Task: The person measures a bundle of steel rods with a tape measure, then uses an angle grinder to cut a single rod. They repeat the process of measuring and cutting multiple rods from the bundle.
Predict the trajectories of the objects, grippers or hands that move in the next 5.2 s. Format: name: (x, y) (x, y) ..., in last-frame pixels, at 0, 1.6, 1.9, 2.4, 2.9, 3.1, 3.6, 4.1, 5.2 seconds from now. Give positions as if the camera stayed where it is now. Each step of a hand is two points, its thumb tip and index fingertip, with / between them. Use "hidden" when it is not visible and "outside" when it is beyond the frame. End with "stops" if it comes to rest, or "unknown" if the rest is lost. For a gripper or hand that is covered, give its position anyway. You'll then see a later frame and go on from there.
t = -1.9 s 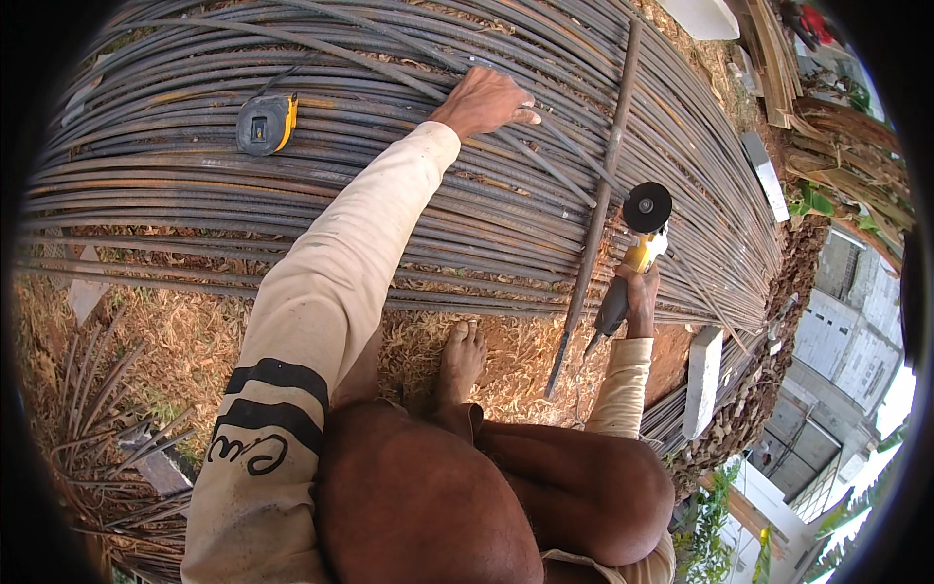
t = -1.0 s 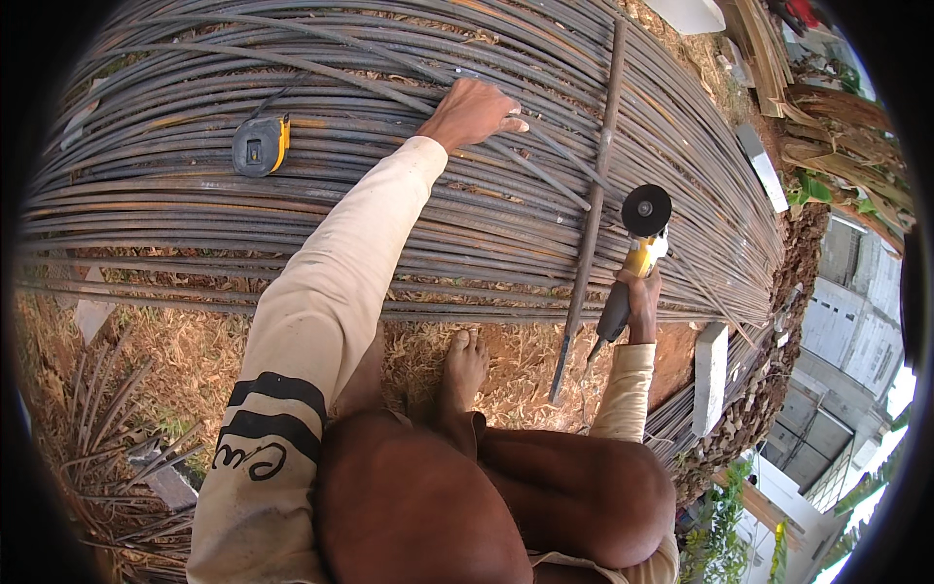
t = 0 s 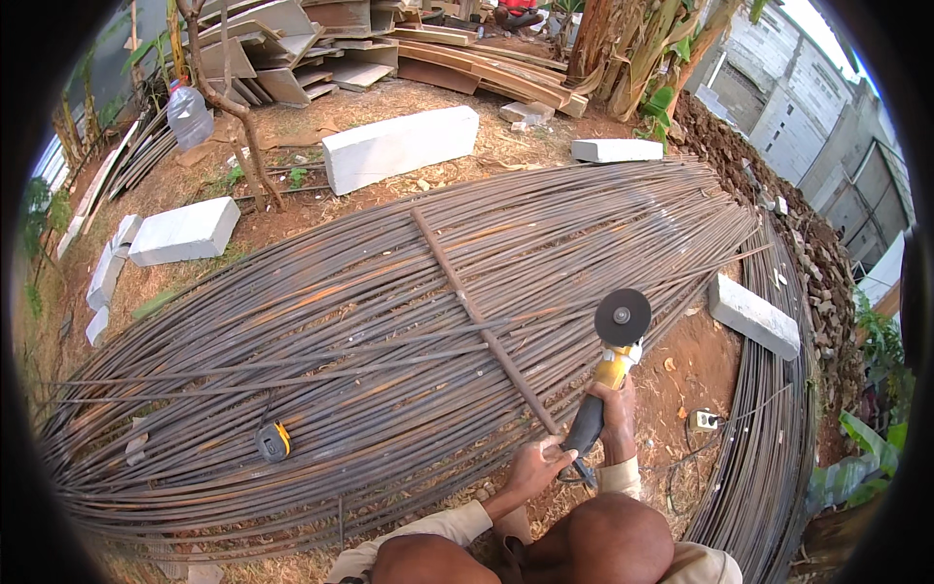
yellow and black angle grinder: (610, 372) (642, 445) (643, 444) (641, 443) (644, 432) stops
long ribbed steel rod: (343, 355) (343, 355) (343, 355) (343, 355) (343, 355) (343, 355) (354, 352) (360, 330) (367, 359)
left hand: (575, 453)/(561, 437) (371, 380)/(375, 378) (366, 378)/(369, 377) (360, 378)/(364, 377) (353, 375)/(354, 376) (350, 371)/(349, 370) (385, 354)/(374, 341) (378, 335)/(368, 323) (395, 357)/(379, 354)
right hand: (591, 386)/(603, 367) (633, 455)/(637, 445) (632, 456)/(637, 448) (633, 456)/(640, 450) (545, 519)/(540, 509) (553, 500)/(552, 487) (558, 316)/(563, 298) (569, 294)/(580, 284) (559, 327)/(562, 313)

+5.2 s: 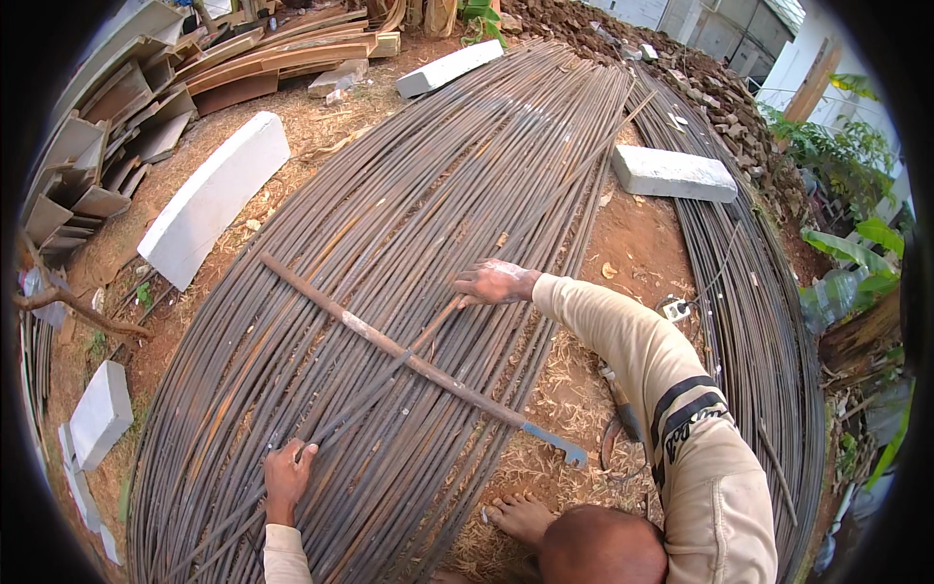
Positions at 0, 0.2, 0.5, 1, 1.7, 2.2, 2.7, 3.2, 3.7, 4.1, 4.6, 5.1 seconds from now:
long ribbed steel rod: (296, 456) (287, 450) (149, 463) (307, 455) (103, 465) (281, 460) (101, 461) (298, 457) (135, 476) (284, 449) (290, 435) (271, 464)
rusty steel rod offcut: hidden hidden hidden hidden hidden hidden hidden hidden hidden (553, 260) (528, 230) (508, 226)
left hand: (316, 444)/(302, 445) (291, 443)/(279, 446) (150, 454)/(147, 459) (316, 451)/(302, 457) (106, 465)/(107, 463) (296, 451)/(281, 451) (104, 459)/(106, 460) (305, 453)/(292, 453) (141, 468)/(141, 477) (298, 444)/(284, 445) (307, 430)/(293, 431) (319, 439)/(290, 418)
right hand: (463, 306)/(459, 285) (453, 286)/(458, 265) (433, 169)/(465, 145) (467, 304)/(471, 284) (432, 119)/(455, 91) (465, 287)/(468, 264) (433, 119)/(465, 99) (474, 294)/(475, 273) (448, 169)/(469, 136) (503, 326)/(500, 309) (470, 289)/(466, 268) (451, 329)/(449, 316)

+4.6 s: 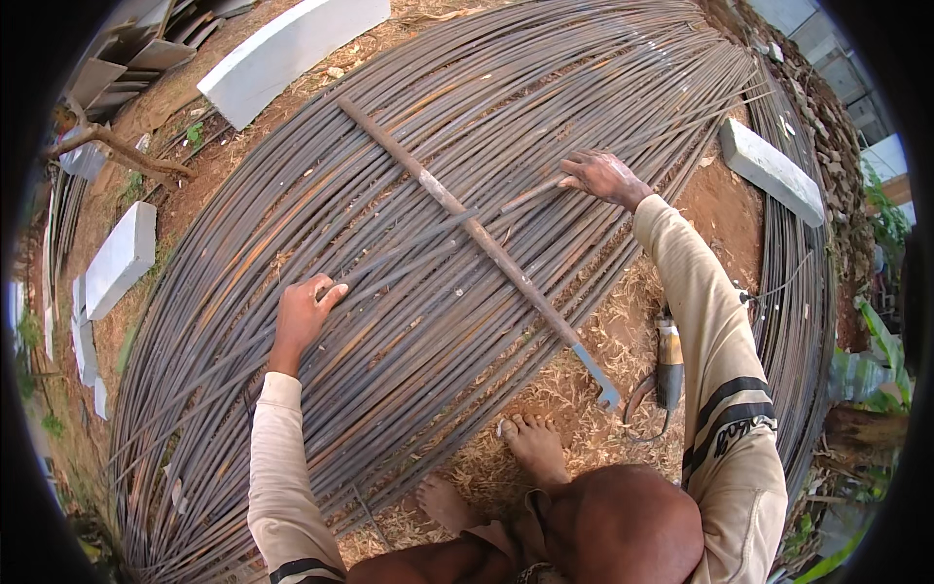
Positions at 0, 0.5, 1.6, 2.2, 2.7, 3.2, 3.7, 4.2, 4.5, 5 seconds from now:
rusty rebar bending lever with blue tip: (483, 238) (483, 238) (483, 238) (483, 238) (483, 238) (483, 238) (528, 203) (554, 210) (572, 214) (577, 208)
long ribbed steel rod: (321, 292) (291, 320) (251, 341) (287, 305) (343, 200) stops
long ribbed steel rod: (336, 307) (336, 307) (265, 348) (314, 320) (308, 297) (347, 256) (360, 269) (387, 287) (412, 269) (403, 277)
left hand: (343, 289)/(326, 288) (352, 302)/(327, 273) (322, 324)/(302, 288) (237, 407)/(203, 349) (207, 417)/(156, 377) (209, 379)/(187, 361) (201, 370)/(189, 366) (246, 366)/(228, 362) (288, 345)/(269, 336) (234, 352)/(218, 343)
right hand: (558, 188)/(558, 167) (531, 220)/(533, 207) (332, 311)/(326, 291) (497, 216)/(487, 201) (693, 105)/(687, 69) (495, 241)/(505, 207) (596, 294)/(615, 289) (584, 306)/(593, 311) (594, 306)/(614, 291) (568, 327)/(589, 317)

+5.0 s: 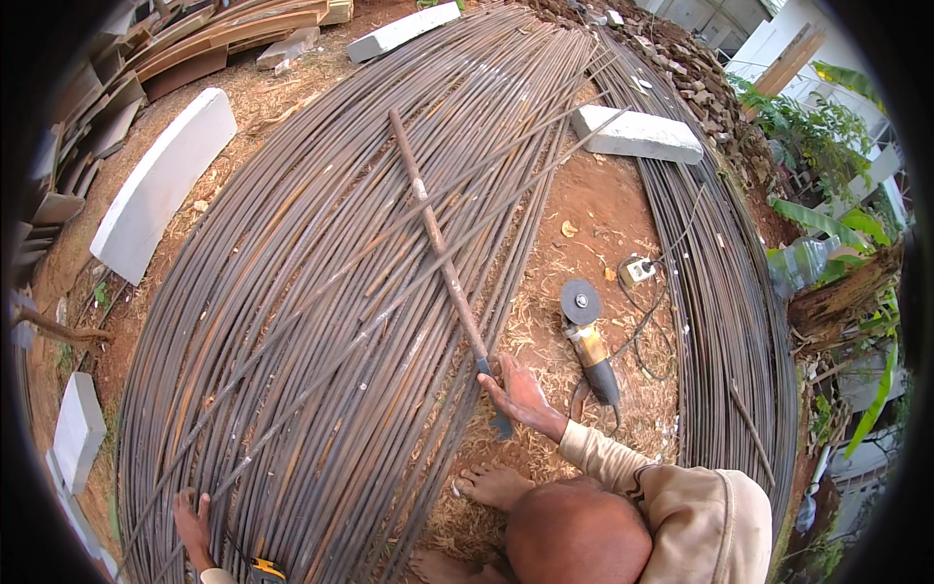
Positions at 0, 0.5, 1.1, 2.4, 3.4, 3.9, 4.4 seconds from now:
rusty rebar bending lever with blue tip: (445, 266) (444, 274) (492, 262) (475, 248) (475, 248) (475, 248) (467, 253)
long ribbed steel rod: (269, 339) (269, 339) (269, 339) (301, 378) (324, 268) (258, 370) (258, 370)
long ribbed steel rod: (321, 384) (315, 389) (358, 373) (354, 393) (355, 299) (300, 405) (300, 405)
left hand: (204, 497)/(188, 493) (180, 521)/(183, 532) (234, 508)/(209, 501) (241, 525)/(203, 480) (308, 396)/(258, 331) (256, 535)/(226, 519) (254, 514)/(230, 506)
right hand: (479, 377)/(498, 358) (481, 378)/(491, 372) (493, 374)/(513, 360) (468, 236)/(436, 232) (503, 74)/(508, 92) (484, 315)/(504, 301) (477, 307)/(484, 311)

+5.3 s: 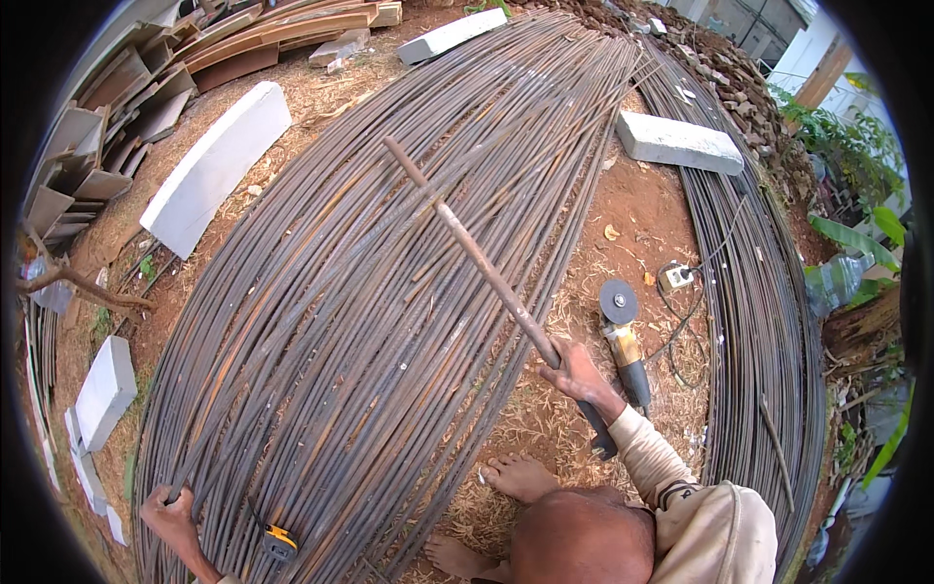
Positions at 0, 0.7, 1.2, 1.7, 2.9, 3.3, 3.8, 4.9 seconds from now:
rusty rebar bending lever with blue tip: (501, 288) (401, 352) stops
long ribbed steel rod: (285, 328) (281, 381) stops
long ribbed steel rod: (339, 383) (339, 383) (339, 383) (339, 383) (348, 438) (351, 425) (345, 423) (339, 435)
rusty steel rod offcut: (525, 175) (525, 175) (525, 175) (508, 183) (509, 202) (513, 191) stops
left hand: (175, 491)/(168, 498) (276, 514)/(243, 490) (306, 483)/(280, 470) (308, 480)/(283, 470) (301, 484)/(291, 489) (303, 477)/(293, 482) (300, 478)/(291, 479) (291, 482)/(281, 482)
right hand: (533, 369)/(545, 353) (490, 406)/(491, 381) (439, 257)/(441, 250) (463, 229)/(463, 227) (436, 199)/(467, 216) (465, 208)/(471, 202) (465, 242)/(469, 226) (457, 246)/(463, 233)

